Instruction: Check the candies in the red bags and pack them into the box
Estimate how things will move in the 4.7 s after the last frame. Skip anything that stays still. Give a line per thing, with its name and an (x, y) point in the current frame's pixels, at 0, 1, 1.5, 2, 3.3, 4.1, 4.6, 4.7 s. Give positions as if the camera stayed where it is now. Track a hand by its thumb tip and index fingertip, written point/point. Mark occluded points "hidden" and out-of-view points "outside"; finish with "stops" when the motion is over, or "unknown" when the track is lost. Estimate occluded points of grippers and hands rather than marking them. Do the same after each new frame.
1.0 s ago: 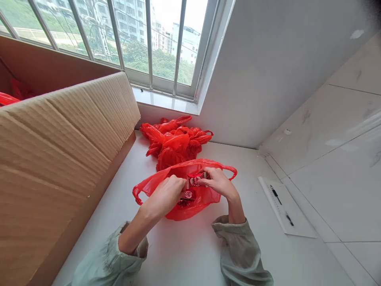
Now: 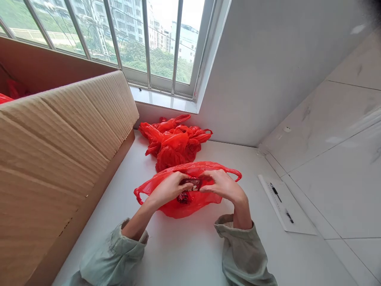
black and red wrapped candy: (183, 197) (183, 197) (188, 195) (193, 181) (195, 176) (196, 171) (196, 174) (196, 175)
left hand: (193, 184)/(190, 193) (179, 194)/(180, 195) (180, 197)/(184, 198) (196, 187)/(191, 179) (191, 175)/(192, 176) (196, 178)/(188, 180) (198, 181)/(191, 183) (197, 179)/(190, 184)
right hand: (202, 189)/(199, 187) (198, 183)/(199, 188) (201, 185)/(197, 184) (199, 182)/(195, 184) (199, 175)/(200, 181) (200, 168)/(202, 176) (202, 172)/(209, 178) (202, 173)/(210, 180)

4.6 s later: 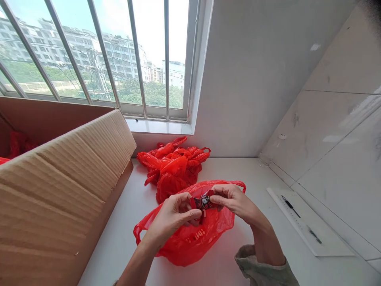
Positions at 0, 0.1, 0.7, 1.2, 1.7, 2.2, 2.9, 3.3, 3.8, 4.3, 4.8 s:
black and red wrapped candy: (203, 202) (203, 203) (205, 203) (195, 213) (192, 216) (199, 220) hidden hidden hidden hidden hidden
red candy with gold lettering: hidden hidden hidden hidden hidden hidden hidden hidden (198, 216) (198, 226) (201, 220)
left hand: (205, 211)/(199, 214) (205, 208)/(198, 215) (203, 203)/(196, 215) (186, 209)/(180, 225) (175, 240)/(189, 243) (179, 231)/(183, 244) (187, 233)/(194, 242) (190, 220)/(188, 228) (199, 214)/(198, 219) (203, 217)/(210, 219) (201, 224)/(209, 220)
right hand: (209, 198)/(217, 205) (209, 200)/(219, 206) (209, 199)/(218, 207) (204, 210)/(206, 220) (200, 216)/(198, 213) (218, 234)/(212, 228) (216, 235)/(210, 234) (208, 242)/(204, 244) (205, 248)/(202, 254) (215, 210)/(214, 212) (218, 208)/(214, 202)

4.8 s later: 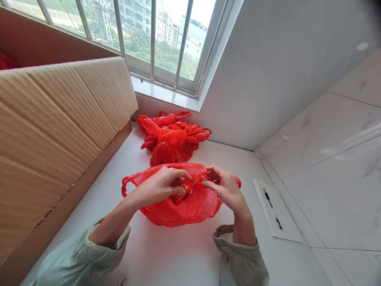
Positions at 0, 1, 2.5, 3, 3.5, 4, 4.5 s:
red candy with gold lettering: (204, 176) (199, 179) (199, 181) (196, 181) (197, 181) (194, 184) (198, 191)
red candy with gold lettering: (185, 188) (186, 191) (181, 202) (181, 202) (181, 202) (181, 202) (185, 192)
left hand: (184, 190)/(192, 189) (185, 193)/(183, 197) (199, 189)/(198, 191) (197, 186)/(192, 192) (196, 186)/(193, 192) (193, 188)/(191, 194) (182, 200)/(188, 208)
right hand: (203, 182)/(201, 176) (202, 182)/(199, 179) (203, 182)/(202, 179) (205, 177)/(197, 176) (204, 178)/(201, 182) (196, 186)/(194, 185) (205, 191)/(199, 195)

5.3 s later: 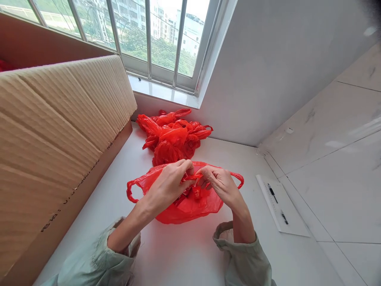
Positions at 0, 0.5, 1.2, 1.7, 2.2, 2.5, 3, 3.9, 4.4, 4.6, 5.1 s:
red candy with gold lettering: (192, 176) (202, 178) (202, 178) (202, 177) (203, 176) (204, 177) (204, 179) (201, 178) (207, 177) (204, 177) (202, 177)
left hand: (192, 177)/(189, 179) (201, 177)/(195, 172) (201, 182)/(198, 181) (200, 179)/(195, 180) (206, 179)/(204, 180) (207, 178)/(206, 180) (204, 176)/(203, 182) (198, 182)/(194, 184) (203, 177)/(198, 186) (202, 183)/(196, 187) (198, 179)/(192, 184)
right hand: (201, 169)/(201, 187) (209, 174)/(207, 170) (206, 177)/(207, 179) (207, 174)/(210, 179) (205, 178)/(206, 182) (206, 178)/(207, 181) (205, 176)/(208, 181) (208, 173)/(209, 179) (213, 169)/(214, 177) (210, 171)/(209, 177) (209, 171)/(208, 177)

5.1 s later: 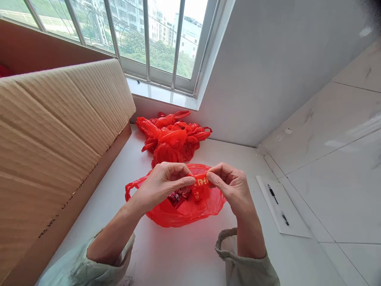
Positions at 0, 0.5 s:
right hand: (208, 174)/(208, 180) (201, 180)/(202, 186)

